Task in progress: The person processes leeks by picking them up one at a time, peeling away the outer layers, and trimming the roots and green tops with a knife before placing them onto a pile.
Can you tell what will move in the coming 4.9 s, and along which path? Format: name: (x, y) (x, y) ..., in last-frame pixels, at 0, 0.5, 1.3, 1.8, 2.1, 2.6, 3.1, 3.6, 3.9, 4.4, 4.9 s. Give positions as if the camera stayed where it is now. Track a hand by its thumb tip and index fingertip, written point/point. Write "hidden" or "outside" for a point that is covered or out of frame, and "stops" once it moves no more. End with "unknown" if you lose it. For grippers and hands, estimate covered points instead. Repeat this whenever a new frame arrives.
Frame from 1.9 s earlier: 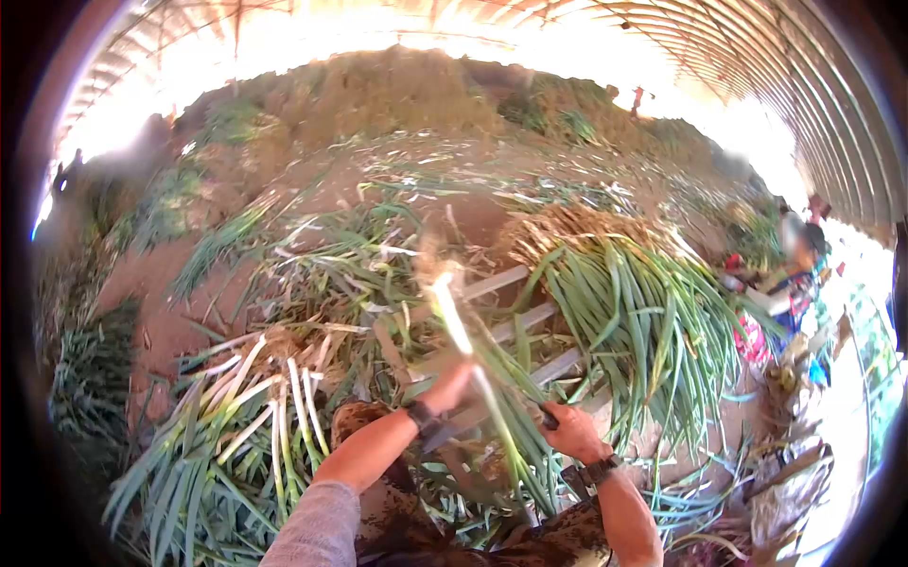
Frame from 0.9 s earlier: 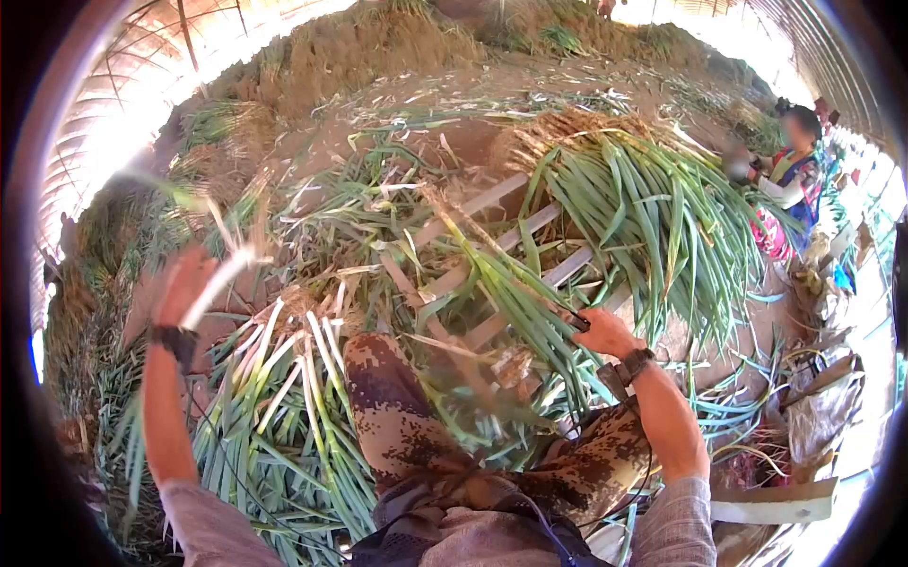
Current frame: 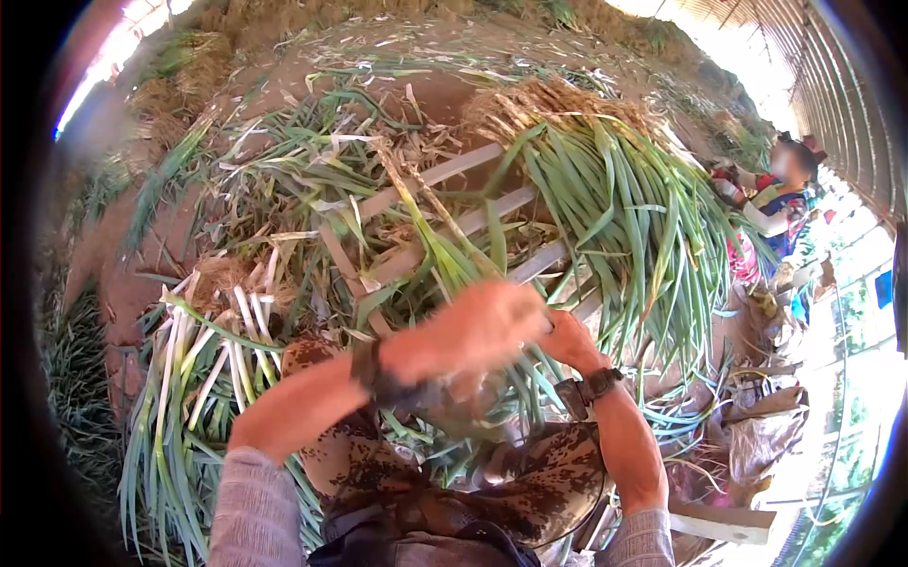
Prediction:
black-handled knife: (527, 318) (517, 302) (569, 364) (522, 315) (515, 309) (516, 306) (499, 305) (507, 322) (522, 351) (551, 352) (561, 345)
thick leek: (437, 252) (437, 252) (489, 312) (491, 312) (479, 313) (475, 306) (477, 312) (468, 324) (430, 289) (239, 158) (159, 313)
left hand: (541, 320)/(536, 324) (418, 206)/(411, 210) (480, 299)/(489, 298) (479, 302)/(486, 300) (463, 294)/(466, 301) (457, 265)/(457, 274) (465, 274)/(464, 279) (447, 282)/(456, 284) (392, 237)/(397, 239) (193, 38)/(201, 55) (194, 222)/(185, 214)
right hand: (531, 329)/(540, 317) (526, 315)/(532, 308) (578, 380)/(581, 371) (528, 330)/(533, 320) (524, 327)/(530, 314) (526, 321)/(525, 311) (512, 318)/(510, 296) (522, 336)/(523, 313) (528, 362)/(525, 336) (570, 380)/(571, 363) (578, 372)/(578, 359)

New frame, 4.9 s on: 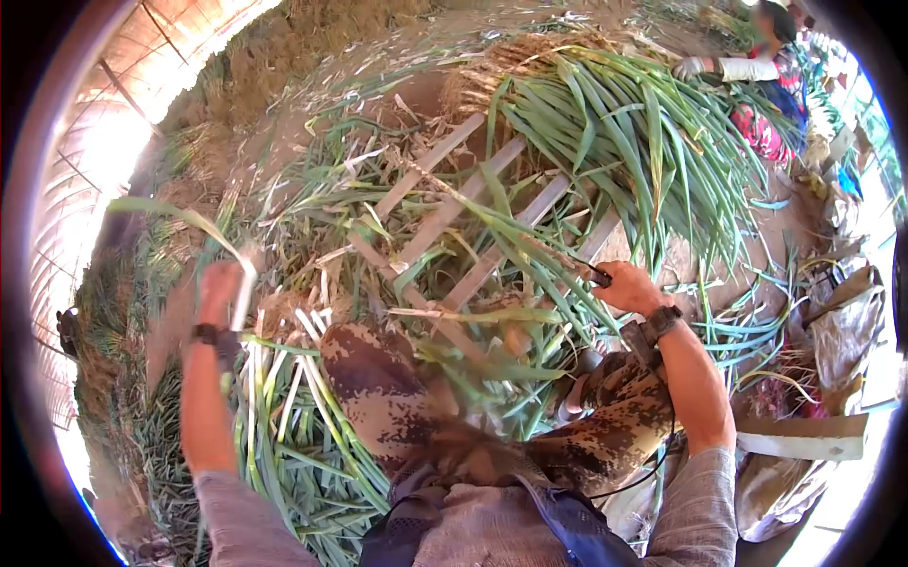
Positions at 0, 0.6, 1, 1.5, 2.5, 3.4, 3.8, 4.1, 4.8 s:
black-handled knife: (575, 265) (558, 245) (566, 250) (570, 287) (500, 246) (575, 312) (557, 303) (532, 287) (574, 321)
thick leek: (231, 347) (253, 368) stops
thin leek: (494, 223) (490, 223) (506, 243) (519, 270) (523, 278) (527, 284) (518, 285) stops
left hand: (237, 261)/(229, 260) (471, 204)/(475, 207) (492, 218)/(494, 221) (513, 262)/(514, 257) (523, 285)/(527, 282) (527, 289)/(527, 282) (519, 290)/(520, 283) (517, 289)/(520, 283) (511, 286)/(513, 278)
right hand: (599, 286)/(599, 275) (569, 258)/(578, 256) (581, 262)/(585, 255) (587, 302)/(594, 294) (513, 259)/(524, 251) (583, 325)/(594, 312) (570, 311)/(579, 305) (546, 294)/(552, 287) (585, 332)/(596, 323)

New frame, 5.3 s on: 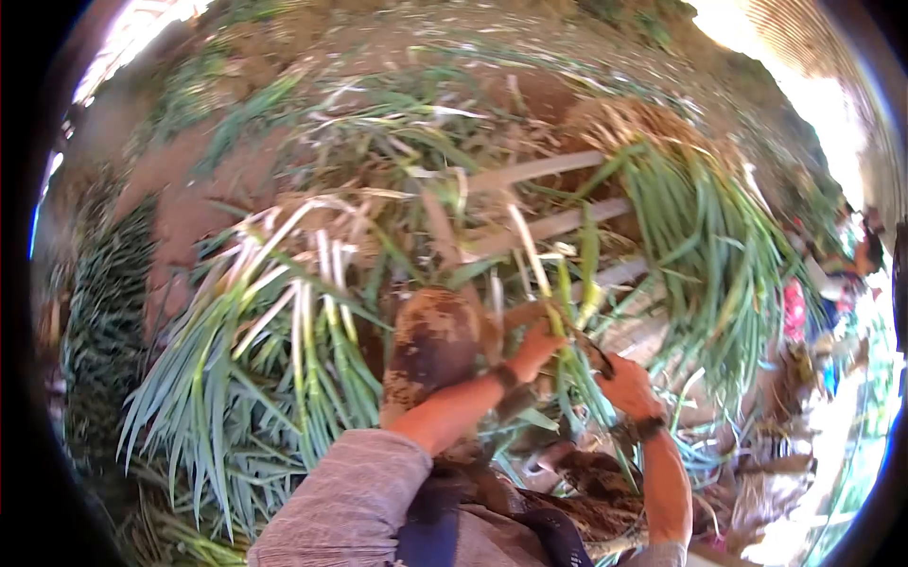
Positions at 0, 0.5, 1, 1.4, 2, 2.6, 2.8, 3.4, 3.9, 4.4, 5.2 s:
black-handled knife: (590, 352) (610, 376) (619, 351) (640, 326) (619, 391) (711, 360) (722, 326) (653, 220) (663, 216) (594, 271) (582, 204)
thin leek: (555, 323) (569, 334) (545, 318) (576, 341) (723, 157) hidden hidden hidden hidden hidden hidden
bunch of unpeeled leeks: hidden hidden hidden hidden hidden hidden hidden (704, 210) (712, 233) (664, 243) (625, 246)
left hand: (566, 339)/(566, 330) (581, 342)/(580, 340) (539, 261)/(564, 281) (576, 283)/(605, 303) (764, 29)/(770, 43) (711, 409)/(716, 384) (698, 425)/(695, 412) (679, 243)/(676, 246) (688, 226)/(689, 236) (616, 306)/(619, 312) (597, 215)/(596, 222)
right hand: (598, 372)/(606, 362) (619, 408)/(626, 398) (626, 369)/(632, 356) (646, 347)/(651, 330) (632, 419)/(631, 410) (699, 385)/(695, 378) (714, 359)/(703, 355) (752, 290)/(782, 287) (723, 285)/(726, 270) (642, 360)/(648, 343) (631, 223)/(655, 194)

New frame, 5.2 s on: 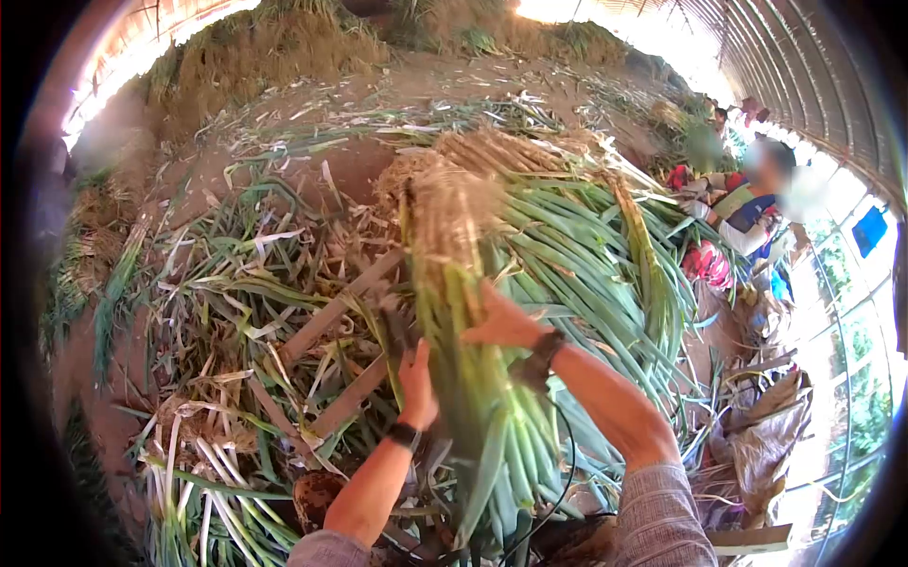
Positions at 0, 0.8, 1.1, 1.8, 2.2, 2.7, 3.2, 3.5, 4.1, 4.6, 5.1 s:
black-handled knife: (399, 333) (344, 409) (344, 415) (342, 473) (341, 481) (342, 488) (314, 511) (307, 534) hidden hidden hidden
bunch of unpeeled leeks: (465, 361) (414, 396) (409, 396) (387, 443) (375, 441) (389, 450) (391, 461) (405, 473) stops
bunch of unpeeled leeks: (560, 269) (560, 269) (502, 233) (444, 291) (472, 379) stops
unpeeled leek: hidden hidden hidden (488, 218) (488, 218) (470, 271) (493, 328) hidden hidden hidden hidden
long dry leek leaf: hidden hidden hidden hidden hidden hidden hidden hidden (405, 514) (502, 550) hidden
left hand: (420, 339)/(425, 342) (376, 410)/(376, 402) (375, 415)/(372, 407) (365, 484)/(355, 477) (369, 482)/(341, 477) (377, 487)/(368, 479) (350, 513)/(360, 503) (341, 547)/(366, 555) unknown
right hand: (459, 335)/(484, 271) (514, 225)/(542, 184) (494, 221)/(524, 192) (437, 310)/(450, 267) (464, 234)/(466, 192) (478, 278)/(480, 263) (555, 362)/(559, 309) (426, 551)/(414, 495) (624, 459)/(628, 448) (653, 525)/(653, 524) (756, 498)/(762, 485)

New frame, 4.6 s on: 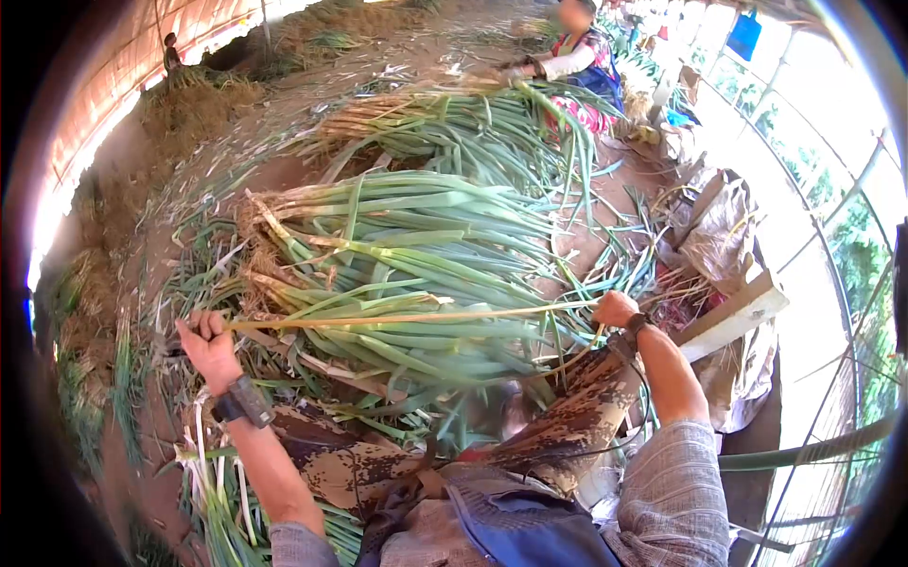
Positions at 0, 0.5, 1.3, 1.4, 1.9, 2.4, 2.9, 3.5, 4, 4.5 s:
black-handled knife: hidden hidden (375, 266) (383, 261) (380, 307) (377, 305) (396, 311) (410, 323) (431, 326) (401, 320)
large leek: hidden hidden hidden hidden hidden (336, 331) (339, 317) (355, 319) stops
left hand: (174, 316)/(193, 322) (223, 312)/(228, 305) (432, 287)/(441, 273) (463, 307)/(464, 287) (466, 356)/(472, 345) (305, 339)/(308, 336) (311, 312)/(317, 307) (315, 320)/(334, 310) stops
right hand: (596, 307)/(600, 309) (676, 235)/(676, 223) (427, 282)/(413, 220) (395, 309)/(371, 245) (411, 347)/(395, 308) (402, 317)/(402, 296) (424, 316)/(420, 296) (437, 322)/(425, 308) (455, 327)/(448, 315) (425, 319)/(422, 309)

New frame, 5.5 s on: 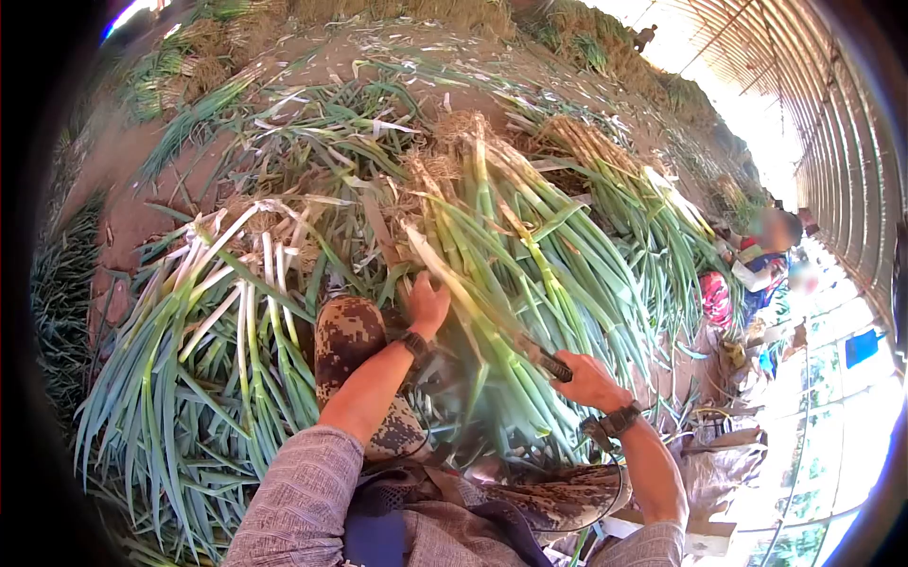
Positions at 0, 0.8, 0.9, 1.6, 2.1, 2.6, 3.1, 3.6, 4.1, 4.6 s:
black-handled knife: (539, 356) (546, 307) (539, 305) (541, 280) (556, 321) (522, 280) (537, 312) (527, 285) (615, 177) (535, 355)
large leek: (471, 309) (497, 311) (496, 308) (479, 316) (458, 322) (458, 320) (472, 316) (468, 316) (460, 333) (357, 238)
left hand: (445, 279)/(429, 269) (492, 288)/(498, 278) (492, 290)/(499, 279) (474, 270)/(481, 271) (427, 240)/(451, 258) (443, 230)/(462, 267) (449, 240)/(465, 242) (447, 237)/(467, 252) (458, 260)/(472, 291) (287, 110)/(310, 123)
right hand: (556, 377)/(559, 365) (562, 329)/(563, 307) (560, 326)/(558, 304) (560, 304)/(561, 289) (575, 340)/(574, 324) (545, 302)/(543, 288) (557, 335)/(558, 316) (552, 308)/(550, 291) (603, 191)/(610, 179) (553, 376)/(549, 354)

